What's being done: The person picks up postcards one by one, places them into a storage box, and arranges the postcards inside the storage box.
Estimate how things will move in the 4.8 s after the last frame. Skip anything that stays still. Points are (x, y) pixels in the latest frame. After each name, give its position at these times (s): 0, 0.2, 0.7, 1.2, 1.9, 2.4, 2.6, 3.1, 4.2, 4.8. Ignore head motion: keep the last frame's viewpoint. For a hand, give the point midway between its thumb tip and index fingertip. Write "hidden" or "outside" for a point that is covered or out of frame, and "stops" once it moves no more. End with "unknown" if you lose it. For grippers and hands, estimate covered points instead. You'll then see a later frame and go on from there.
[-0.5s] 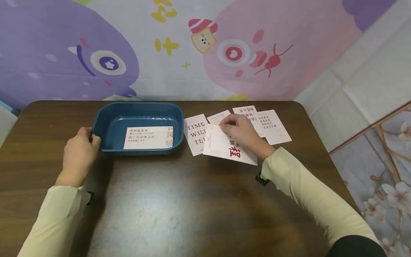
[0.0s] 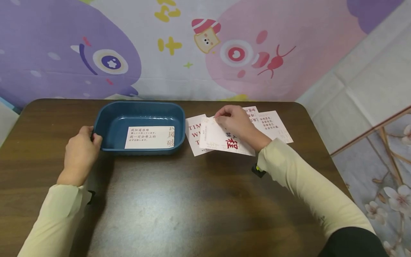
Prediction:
postcard with large red 前程 characters: (228, 136) (225, 134) (218, 127) (209, 121) (195, 117) (189, 115) (187, 115) (181, 115) (170, 115) (161, 117)
right hand: (214, 118) (211, 116) (202, 111) (193, 106) (180, 102) (173, 101) (171, 100) (167, 100) (156, 100) (148, 102)

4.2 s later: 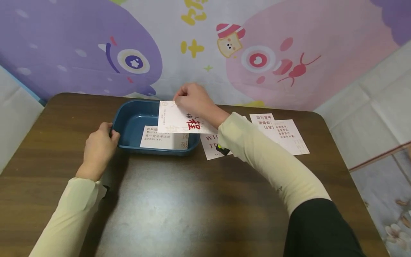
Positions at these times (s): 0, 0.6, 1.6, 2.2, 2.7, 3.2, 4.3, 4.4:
postcard with large red 前程 characters: (187, 117) (179, 118) (168, 122) (164, 123) (162, 126) (162, 132) (164, 138) (165, 139)
right hand: (175, 101) (167, 103) (157, 106) (153, 108) (152, 110) (152, 116) (156, 128) (155, 128)

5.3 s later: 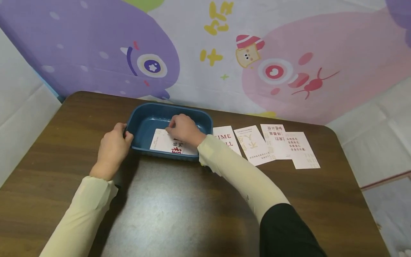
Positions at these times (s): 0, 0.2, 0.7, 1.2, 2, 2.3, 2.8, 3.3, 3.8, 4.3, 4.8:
right hand: (169, 129) (172, 127) (188, 123) (209, 120) (260, 124) (279, 131) (296, 138) (300, 143) (299, 148) (303, 146) (311, 142)

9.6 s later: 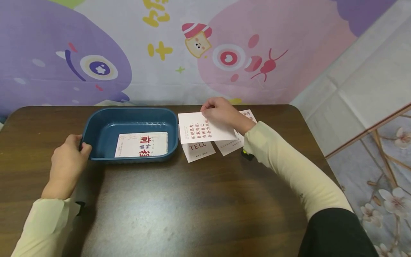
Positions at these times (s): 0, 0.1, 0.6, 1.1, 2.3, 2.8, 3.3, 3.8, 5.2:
postcard with four lines of red Chinese text: (206, 128) (205, 127) (199, 126) (195, 126) (187, 126) (182, 125) (178, 126) (175, 125) (158, 128)
right hand: (200, 113) (199, 113) (194, 112) (190, 112) (182, 112) (178, 111) (174, 111) (171, 111) (156, 113)

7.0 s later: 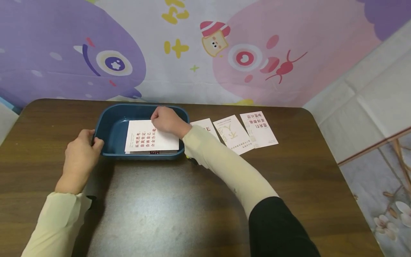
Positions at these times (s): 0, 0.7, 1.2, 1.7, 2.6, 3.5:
right hand: (154, 120) (156, 130) (155, 128) (155, 127) (169, 114) (218, 108)

